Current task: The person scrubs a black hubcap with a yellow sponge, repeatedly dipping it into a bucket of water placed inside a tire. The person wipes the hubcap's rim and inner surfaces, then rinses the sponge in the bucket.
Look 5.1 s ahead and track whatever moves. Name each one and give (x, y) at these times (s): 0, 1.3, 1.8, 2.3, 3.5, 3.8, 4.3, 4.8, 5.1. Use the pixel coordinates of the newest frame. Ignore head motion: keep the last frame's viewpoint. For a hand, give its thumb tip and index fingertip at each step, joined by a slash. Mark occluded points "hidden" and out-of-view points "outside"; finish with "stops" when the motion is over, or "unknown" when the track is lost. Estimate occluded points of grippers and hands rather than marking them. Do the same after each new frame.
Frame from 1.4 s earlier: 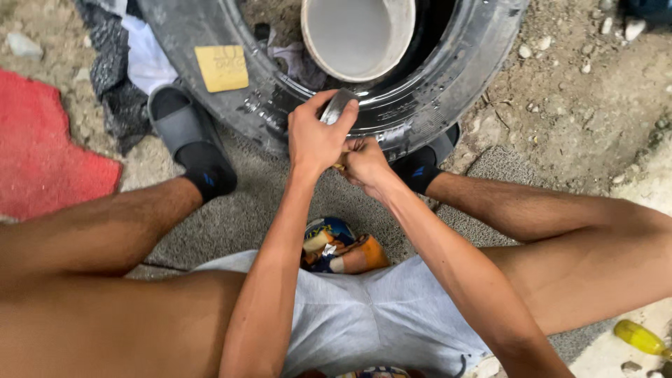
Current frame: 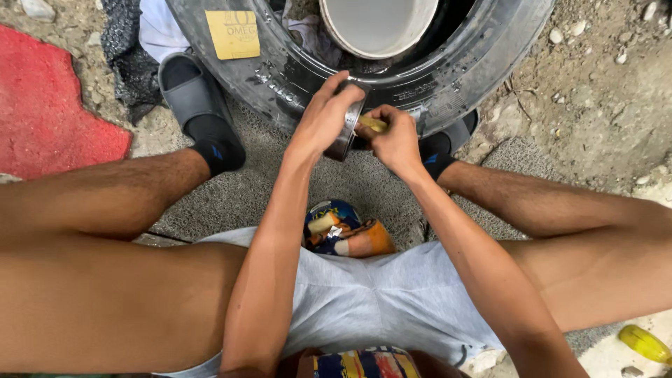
round black metal hubcap: (345, 123) (353, 89) (352, 90) (360, 96) (356, 94) (359, 100) (360, 99) (361, 102) (362, 104)
small yellow and black scrubbing sponge: (372, 124) (389, 102) (362, 126) (365, 149) (364, 128) (365, 145) (358, 157) (365, 158) (367, 160)
left hand: (358, 88)/(347, 70) (366, 74)/(356, 53) (360, 83)/(348, 65) (375, 93)/(365, 63) (368, 92)/(361, 61) (373, 99)/(366, 64) (376, 100)/(370, 66) (376, 104)/(371, 67) (377, 107)/(373, 72)
right hand: (359, 127)/(366, 123) (372, 94)/(379, 94) (364, 119)/(371, 122) (364, 143)/(363, 146) (370, 141)/(366, 119) (360, 156)/(352, 144) (358, 153)/(355, 140) (363, 151)/(357, 139) (359, 154)/(355, 145)

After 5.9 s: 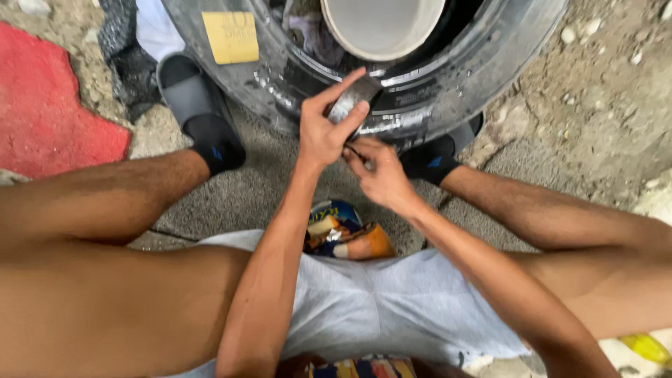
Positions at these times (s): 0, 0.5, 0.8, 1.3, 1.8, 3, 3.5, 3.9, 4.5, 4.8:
round black metal hubcap: (353, 105) (355, 107) (353, 105) (357, 105) (356, 106) (351, 103) (350, 106) (340, 91) (368, 10) (356, 20)
small yellow and black scrubbing sponge: (357, 153) (363, 143) (354, 151) (361, 149) (362, 145) (347, 148) (344, 142) (449, 61) (405, 49) (386, 44)
left hand: (365, 106)/(363, 72) (369, 109)/(365, 73) (366, 106)/(364, 72) (369, 107)/(366, 73) (368, 110)/(366, 74) (367, 108)/(363, 74) (358, 114)/(358, 79) (297, 66)/(327, 59) outside outside/(353, 2)
right hand: (352, 158)/(346, 148) (363, 151)/(357, 138) (355, 162)/(348, 144) (366, 154)/(359, 133) (367, 152)/(359, 129) (340, 156)/(337, 162) (336, 140)/(331, 153) (458, 60)/(440, 61) (387, 27)/outside (365, 18)/(362, 17)

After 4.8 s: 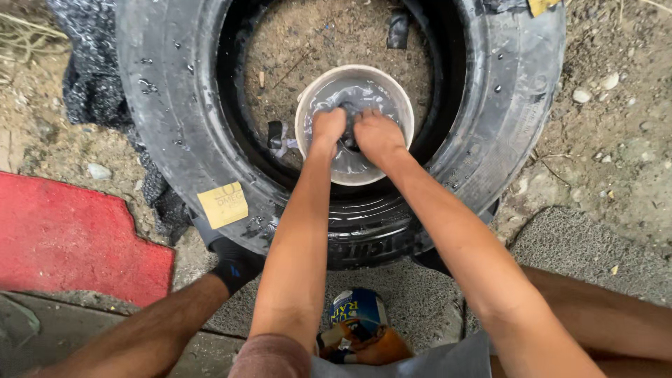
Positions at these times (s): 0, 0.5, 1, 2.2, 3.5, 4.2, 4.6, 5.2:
round black metal hubcap: (350, 126) (344, 135) (332, 152) (329, 201) (334, 204) (341, 205) (340, 204) (332, 204)
small yellow and black scrubbing sponge: (377, 150) (353, 141) (382, 116) (324, 202) (343, 220) (353, 191) (354, 206) (339, 217)
left hand: (345, 101)/(344, 111) (344, 107)/(341, 94) (311, 131)/(324, 104) (312, 206)/(308, 174) (317, 211)/(310, 179) stops
right hand: (357, 123)/(356, 119) (358, 152)/(347, 139) (373, 125)/(376, 120) (322, 201)/(330, 195) (339, 219)/(341, 216) (364, 189)/(342, 183) (348, 197)/(339, 192) (333, 209)/(338, 202)

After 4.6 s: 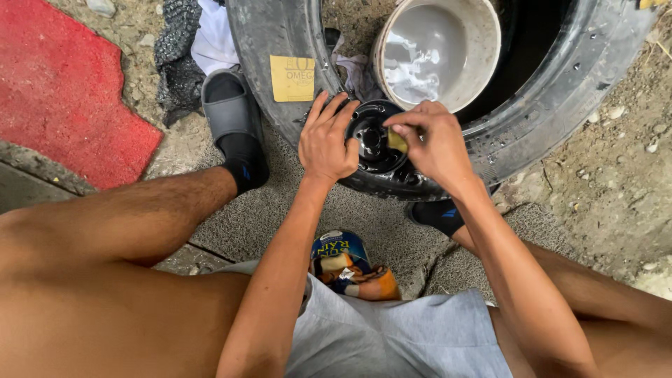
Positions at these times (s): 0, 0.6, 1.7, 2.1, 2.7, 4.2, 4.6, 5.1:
round black metal hubcap: (375, 136) (368, 134) (363, 132) (357, 131) (360, 133) (358, 131) (371, 131) (366, 138)
small yellow and black scrubbing sponge: (398, 139) (366, 150) hidden hidden hidden hidden (396, 121) (365, 134)
right hand: (395, 127)/(389, 120) (362, 141)/(370, 136) (359, 131)/(367, 129) (367, 127)/(368, 122) (362, 127)/(367, 124) (360, 127)/(365, 123) (376, 114)/(388, 115) (359, 140)/(369, 136)

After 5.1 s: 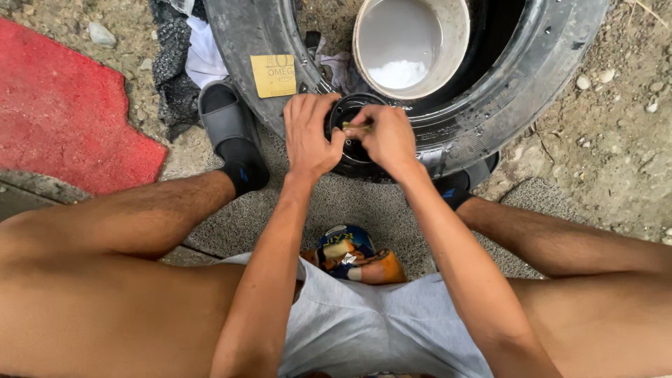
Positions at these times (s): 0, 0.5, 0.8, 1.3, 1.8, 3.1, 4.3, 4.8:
round black metal hubcap: (355, 128) (358, 128) (356, 128) (354, 128) (360, 136) (362, 137) (369, 140) (357, 141)
small yellow and black scrubbing sponge: (355, 125) (351, 135) (354, 135) (363, 127) (373, 118) (368, 131) (412, 107) (356, 140)
left hand: (336, 129)/(334, 99) (341, 133)/(338, 99) (343, 135)/(338, 101) (344, 134)/(339, 99) (344, 131)/(337, 113) (344, 136)/(343, 99) (345, 122)/(344, 99) (346, 121)/(349, 108)
right hand: (350, 132)/(359, 126) (352, 134)/(356, 130) (352, 131)/(357, 129) (354, 121)/(363, 120) (362, 119)/(371, 111) (358, 133)/(362, 126) (393, 105)/(404, 101) (358, 139)/(357, 133)

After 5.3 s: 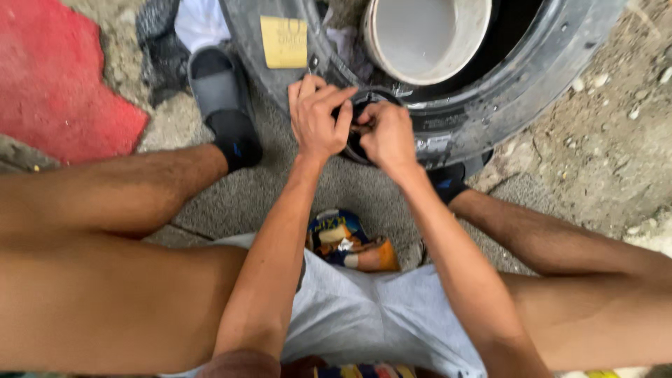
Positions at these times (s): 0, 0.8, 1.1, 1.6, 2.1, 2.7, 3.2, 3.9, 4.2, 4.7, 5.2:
round black metal hubcap: (363, 125) (361, 125) (362, 124) (362, 124) (360, 124) (374, 123) (367, 115) (365, 116) (369, 119) (369, 118) (376, 119)
small yellow and black scrubbing sponge: (360, 127) (361, 123) (361, 125) (360, 132) (358, 126) (428, 91) (384, 115) (359, 128) (371, 138) (371, 138) (415, 43)
left hand: (352, 104)/(354, 89) (352, 105)/(355, 90) (350, 105)/(354, 89) (350, 105)/(353, 90) (349, 105)/(353, 90) (348, 103)/(361, 80) (342, 112)/(342, 85) (345, 117)/(349, 84) stops
right hand: (368, 127)/(364, 119) (371, 127)/(366, 121) (368, 126)/(362, 118) (368, 132)/(362, 126) (373, 126)/(362, 120) (412, 87)/(420, 82) (371, 113)/(378, 105) (362, 124)/(361, 119) (373, 134)/(373, 130) (370, 137)/(373, 133) (417, 40)/(420, 33)

